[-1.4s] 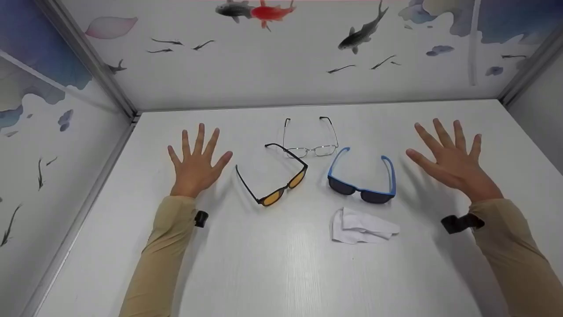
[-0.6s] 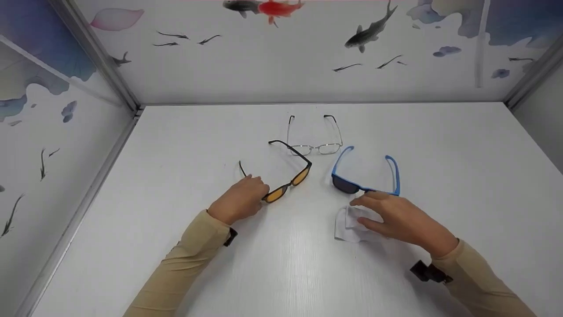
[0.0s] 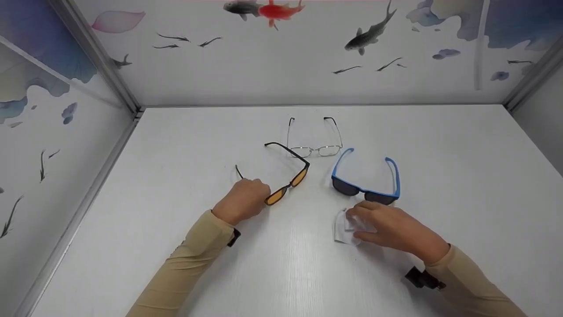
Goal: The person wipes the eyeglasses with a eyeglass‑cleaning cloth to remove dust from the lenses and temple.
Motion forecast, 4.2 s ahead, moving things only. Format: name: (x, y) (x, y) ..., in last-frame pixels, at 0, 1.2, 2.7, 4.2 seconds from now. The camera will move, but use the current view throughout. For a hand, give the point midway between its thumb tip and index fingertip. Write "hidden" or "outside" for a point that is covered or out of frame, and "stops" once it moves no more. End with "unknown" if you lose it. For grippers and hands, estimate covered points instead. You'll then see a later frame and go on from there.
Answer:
black sunglasses with orange lenses: (289, 186) (301, 153) (326, 152) (326, 152)
white cleaning cloth: (350, 226) (341, 190) (324, 165) (327, 176)
left hand: (268, 202) (283, 180) (313, 186) (313, 184)
right hand: (355, 229) (348, 192) (328, 169) (329, 175)

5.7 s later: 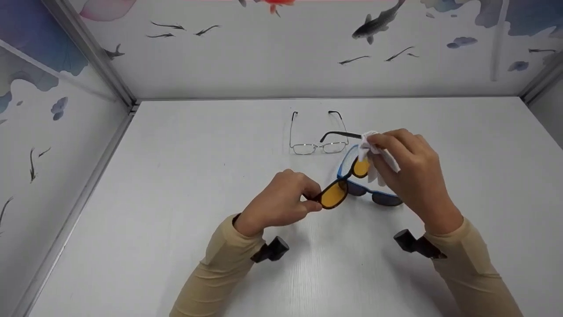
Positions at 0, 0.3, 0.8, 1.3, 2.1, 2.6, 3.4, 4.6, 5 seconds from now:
black sunglasses with orange lenses: (348, 177) (340, 173) (340, 174) (342, 175) (340, 158) (340, 164) (344, 145) (334, 158) (318, 143)
white cleaning cloth: (371, 154) (350, 170) (352, 168) (364, 155) (348, 163) (349, 161) (358, 187) (340, 184) (342, 182)
left hand: (326, 207) (318, 202) (317, 203) (318, 204) (317, 190) (318, 195) (327, 186) (305, 169) (295, 175)
right hand: (371, 150) (354, 165) (360, 163) (368, 155) (357, 162) (358, 161) (357, 179) (345, 186) (347, 183)

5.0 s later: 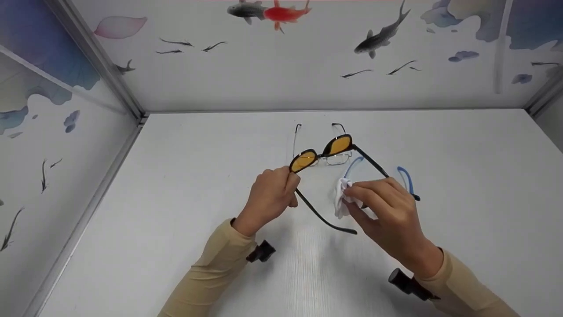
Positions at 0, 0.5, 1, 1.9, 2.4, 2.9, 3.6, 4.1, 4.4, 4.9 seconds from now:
black sunglasses with orange lenses: (320, 156) (346, 166) (346, 166) (347, 174) (344, 177) (344, 178) (345, 182) (347, 181) (347, 185) (336, 179)
white cleaning cloth: (344, 195) (327, 176) (323, 178) (323, 189) (323, 188) (324, 191) (330, 188) (332, 189) (323, 198) (350, 176)
left hand: (298, 187) (320, 197) (326, 197) (324, 203) (325, 205) (324, 208) (323, 212) (326, 213) (326, 212) (314, 206)
right hand: (349, 197) (338, 178) (334, 178) (331, 189) (333, 188) (333, 191) (341, 188) (340, 191) (332, 200) (357, 181)

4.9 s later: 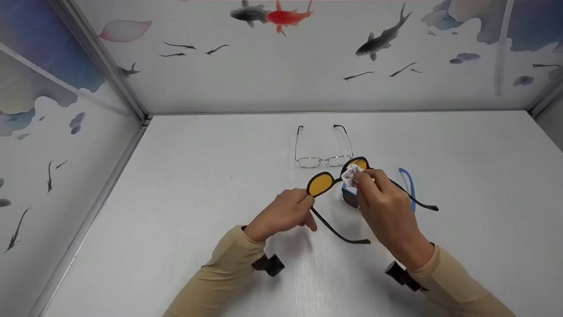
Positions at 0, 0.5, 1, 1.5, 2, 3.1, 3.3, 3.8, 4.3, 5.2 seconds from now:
black sunglasses with orange lenses: (338, 180) (339, 183) (340, 181) (343, 182) (343, 180) (346, 178) (347, 178) (345, 176) (351, 176) (345, 175)
white cleaning cloth: (351, 177) (352, 183) (354, 188) (355, 181) (361, 178) (368, 173) (355, 187) (373, 175) (350, 164) (371, 178)
left hand: (316, 207) (317, 211) (319, 212) (321, 215) (322, 214) (327, 213) (328, 211) (326, 207) (327, 206) (322, 205)
right hand: (358, 182) (357, 182) (360, 180) (361, 179) (365, 172) (375, 166) (369, 178) (384, 166) (353, 172) (381, 161)

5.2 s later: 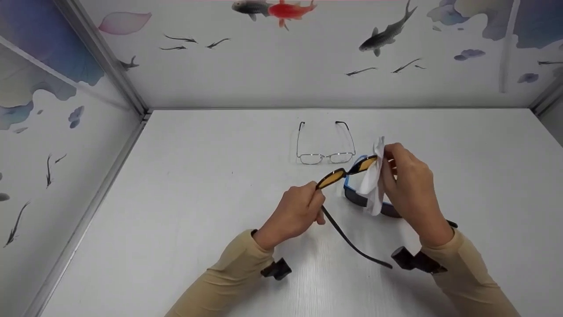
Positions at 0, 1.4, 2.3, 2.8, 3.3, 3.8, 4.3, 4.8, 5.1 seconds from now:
black sunglasses with orange lenses: (347, 173) (349, 175) (320, 152) (314, 149) (333, 157) (319, 145) (325, 153) (334, 164) (330, 157)
white cleaning cloth: (374, 175) (318, 176) (361, 182) (389, 173) (375, 164) (369, 194) (368, 197) (376, 171) (366, 186)
left hand: (324, 202) (333, 195) (305, 182) (295, 175) (307, 180) (299, 171) (303, 178) (309, 188) (307, 184)
right hand: (385, 158) (329, 184) (368, 174) (391, 163) (381, 154) (378, 193) (376, 197) (385, 169) (373, 190)

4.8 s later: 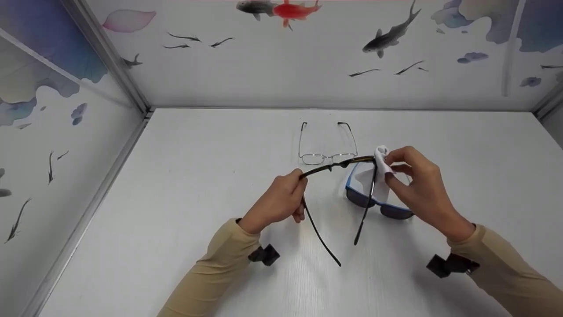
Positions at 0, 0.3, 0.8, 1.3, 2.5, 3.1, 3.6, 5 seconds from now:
black sunglasses with orange lenses: (337, 165) (333, 157) (332, 158) (337, 164) (332, 177) (326, 172) (333, 183) (325, 180)
white cleaning cloth: (379, 173) (368, 187) (349, 234) (344, 206) (366, 214) (371, 231) (369, 195) (367, 253)
left hand: (312, 189) (310, 184) (309, 183) (313, 188) (307, 189) (301, 188) (305, 203) (299, 198)
right hand: (388, 171) (376, 191) (350, 224) (351, 197) (374, 215) (377, 229) (372, 196) (378, 252)

